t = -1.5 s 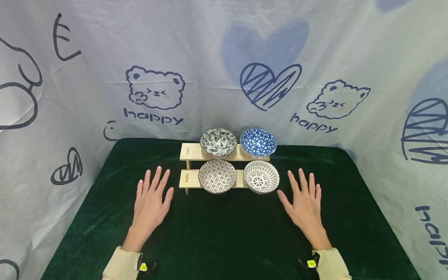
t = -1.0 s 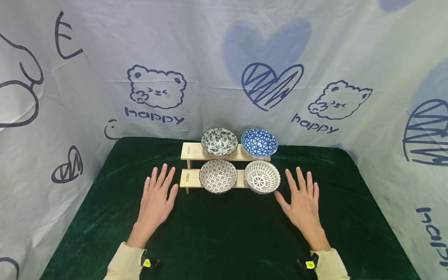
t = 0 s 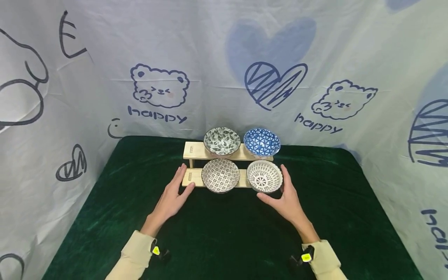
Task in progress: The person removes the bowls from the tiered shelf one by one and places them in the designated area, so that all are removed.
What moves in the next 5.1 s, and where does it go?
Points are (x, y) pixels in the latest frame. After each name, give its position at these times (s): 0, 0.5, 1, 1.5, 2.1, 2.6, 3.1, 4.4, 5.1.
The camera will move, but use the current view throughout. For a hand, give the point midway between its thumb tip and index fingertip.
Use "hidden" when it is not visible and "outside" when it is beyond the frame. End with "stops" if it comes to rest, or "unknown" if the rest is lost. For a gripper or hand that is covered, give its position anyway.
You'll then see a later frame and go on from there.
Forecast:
white bowl with radial pattern: (265, 176) (265, 176) (264, 176) (265, 178) (270, 178) (280, 177) (287, 175) (291, 167) (289, 163)
right hand: (266, 176) (264, 174) (263, 175) (263, 175) (269, 176) (278, 174) (285, 173) (289, 164) (287, 161)

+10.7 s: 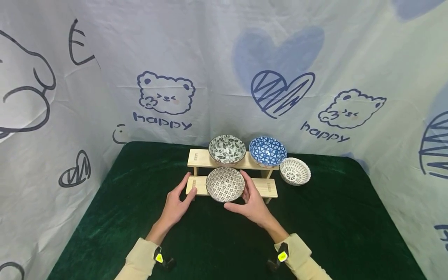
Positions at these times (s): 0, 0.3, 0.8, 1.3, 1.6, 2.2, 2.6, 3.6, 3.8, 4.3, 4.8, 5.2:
brown lattice-patterned bowl: (225, 184) (225, 185) (225, 186) (226, 186) (228, 187) (238, 189) (247, 190) (267, 192) (271, 193) (280, 193) (290, 191) (302, 185)
right hand: (232, 183) (229, 182) (228, 182) (229, 182) (231, 182) (240, 185) (248, 187) (268, 190) (271, 191) (280, 191) (289, 189) (300, 183)

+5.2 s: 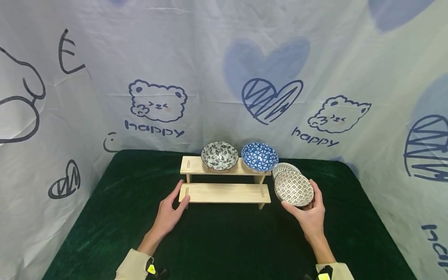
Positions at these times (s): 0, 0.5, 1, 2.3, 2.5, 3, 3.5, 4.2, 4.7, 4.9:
brown lattice-patterned bowl: (294, 189) (302, 177) (304, 171) (326, 180) stops
right hand: (292, 187) (298, 176) (301, 170) (322, 178) (321, 180) (321, 181) (321, 181) (324, 180) (328, 174) (329, 172)

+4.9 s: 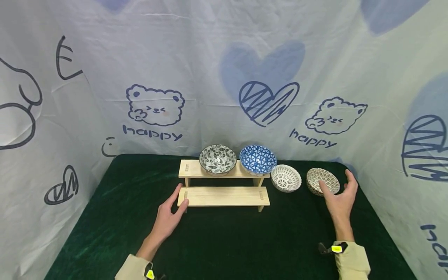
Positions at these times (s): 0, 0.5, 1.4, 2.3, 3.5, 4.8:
blue patterned bowl: (258, 159) (258, 159) (258, 159) (258, 160) (259, 162) (283, 176)
right hand: (327, 173) (309, 170) (273, 169) (262, 161) (260, 162) (283, 174)

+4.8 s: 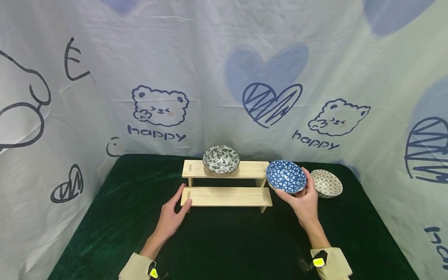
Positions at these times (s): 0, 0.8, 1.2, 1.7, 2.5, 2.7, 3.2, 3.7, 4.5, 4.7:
blue patterned bowl: (286, 177) (299, 198) (299, 209) stops
right hand: (286, 175) (297, 197) (297, 206) (297, 209) (299, 206) (301, 201) (292, 185) (260, 176) (237, 160) (232, 160)

